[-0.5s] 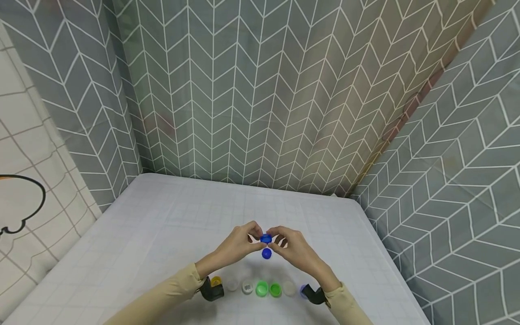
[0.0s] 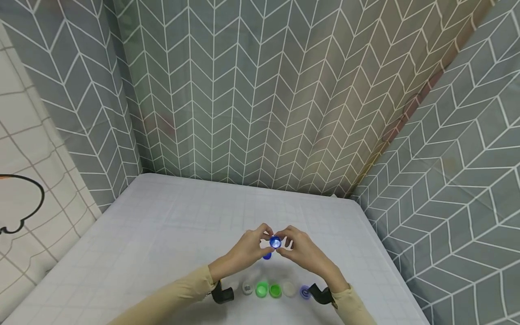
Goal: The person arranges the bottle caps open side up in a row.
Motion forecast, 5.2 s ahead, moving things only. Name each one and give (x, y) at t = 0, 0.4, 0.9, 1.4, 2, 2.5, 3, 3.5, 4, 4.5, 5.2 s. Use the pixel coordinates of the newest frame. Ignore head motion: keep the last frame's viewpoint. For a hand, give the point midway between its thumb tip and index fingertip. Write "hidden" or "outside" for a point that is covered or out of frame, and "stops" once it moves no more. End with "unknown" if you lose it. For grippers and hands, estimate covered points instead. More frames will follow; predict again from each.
blue bottle cap: (275, 242) (296, 251) (324, 271) (328, 285) (320, 294) (320, 294) stops
left hand: (273, 246) (294, 256) (320, 278) (326, 291) (319, 296) (319, 298) (314, 290) (277, 263) (257, 248) (255, 253) (256, 258)
right hand: (274, 247) (296, 256) (324, 278) (330, 292) (322, 299) (321, 301) (307, 281) (285, 261) (268, 250) (263, 251) (265, 258)

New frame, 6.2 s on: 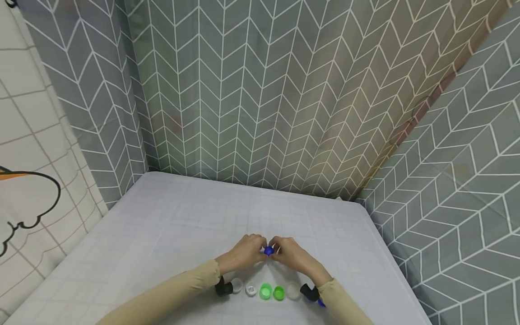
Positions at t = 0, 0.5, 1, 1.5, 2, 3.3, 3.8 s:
small dark blue bottle cap: (268, 251) (265, 238) (266, 232) (264, 235) (266, 236) (317, 259) (340, 279)
left hand: (265, 257) (263, 243) (265, 239) (261, 243) (263, 239) (314, 265) (337, 286)
right hand: (268, 255) (264, 242) (265, 237) (263, 238) (263, 240) (317, 265) (339, 287)

